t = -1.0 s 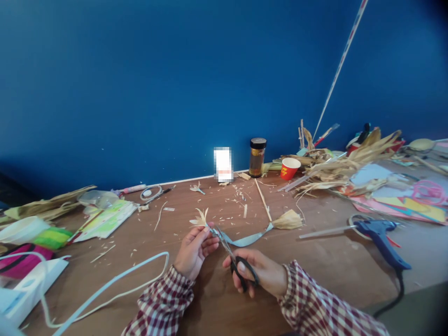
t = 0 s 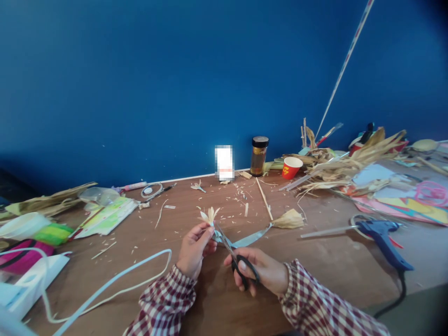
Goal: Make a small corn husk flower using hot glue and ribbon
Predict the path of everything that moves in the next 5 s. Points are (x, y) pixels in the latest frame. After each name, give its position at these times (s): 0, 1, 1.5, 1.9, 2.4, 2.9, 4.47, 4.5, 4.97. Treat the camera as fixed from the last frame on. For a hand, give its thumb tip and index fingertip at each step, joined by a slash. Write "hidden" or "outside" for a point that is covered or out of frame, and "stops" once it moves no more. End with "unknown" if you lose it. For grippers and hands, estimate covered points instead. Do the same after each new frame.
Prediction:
left hand: (215, 230)/(211, 225) (216, 229)/(212, 230) (216, 229)/(212, 232) stops

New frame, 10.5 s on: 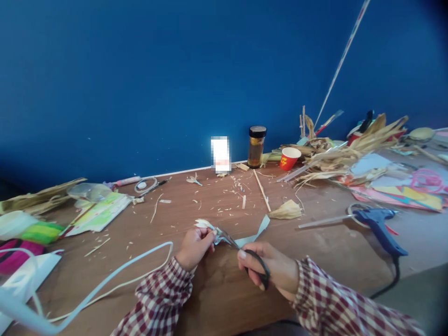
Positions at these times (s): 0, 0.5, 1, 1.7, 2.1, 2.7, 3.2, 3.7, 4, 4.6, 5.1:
black-handled scissors: (242, 250) (292, 249) (256, 271) (252, 268) (252, 267) (253, 267) (253, 267) (251, 267) (249, 265) (239, 258) (240, 259)
right hand: (237, 251)/(243, 270) (290, 249)/(282, 253) (254, 286)/(252, 288) (251, 282)/(249, 284) (251, 283)/(249, 285) (251, 282)/(249, 284) (252, 282)/(250, 284) (250, 281)/(248, 283) (248, 279)/(247, 283) (233, 271)/(235, 272) (233, 270)/(239, 274)

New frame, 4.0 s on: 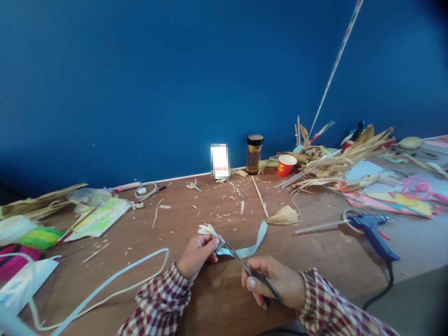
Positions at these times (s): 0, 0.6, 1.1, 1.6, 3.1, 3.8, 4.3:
black-handled scissors: (247, 270) (237, 263) (238, 263) (238, 264) (264, 276) (258, 279) (257, 278)
right hand: (246, 283)/(245, 288) (231, 275)/(233, 277) (231, 274)/(237, 279) (232, 267)/(235, 280) (264, 291)/(253, 287) (259, 290)/(253, 297) (256, 288)/(251, 295)

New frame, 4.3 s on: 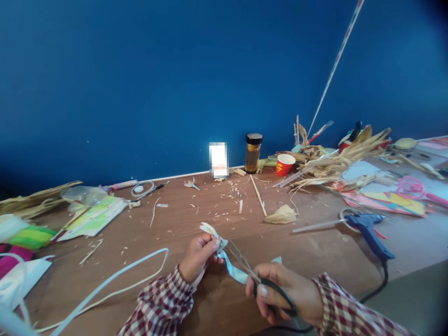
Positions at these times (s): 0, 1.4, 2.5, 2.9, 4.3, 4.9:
black-handled scissors: (255, 277) (252, 277) (241, 272) stops
left hand: (222, 239)/(221, 246) (225, 243)/(220, 252) (226, 244)/(226, 252) (229, 245)/(227, 255) (229, 245)/(226, 258) (230, 246)/(229, 260)
right hand: (255, 287)/(250, 294) (250, 285)/(244, 290) (236, 284)/(233, 283) (239, 280)/(237, 282) (241, 286)/(240, 284) (236, 282)/(238, 286)

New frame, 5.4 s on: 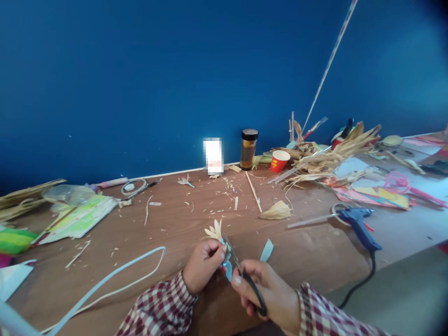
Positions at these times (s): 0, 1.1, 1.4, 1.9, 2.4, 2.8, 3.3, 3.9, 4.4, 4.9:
black-handled scissors: (240, 270) (243, 269) (272, 283) (260, 291) (251, 286) (248, 285) (246, 282) (240, 270) (250, 277) (236, 242)
left hand: (229, 245)/(225, 260) (227, 244)/(224, 260) (224, 243)/(223, 255) (220, 245)/(219, 261) (220, 245)/(219, 261) (217, 240)/(218, 255) (216, 241)/(220, 254) (222, 245)/(222, 263) (218, 241)/(218, 258) (218, 244)/(216, 267)
right hand: (232, 274)/(235, 283) (239, 265)/(240, 284) (279, 266)/(273, 288) (257, 305)/(251, 314) (251, 295)/(245, 306) (249, 294)/(242, 303) (244, 289)/(241, 298) (239, 272)/(234, 283) (252, 288)/(246, 292) (229, 253)/(231, 234)

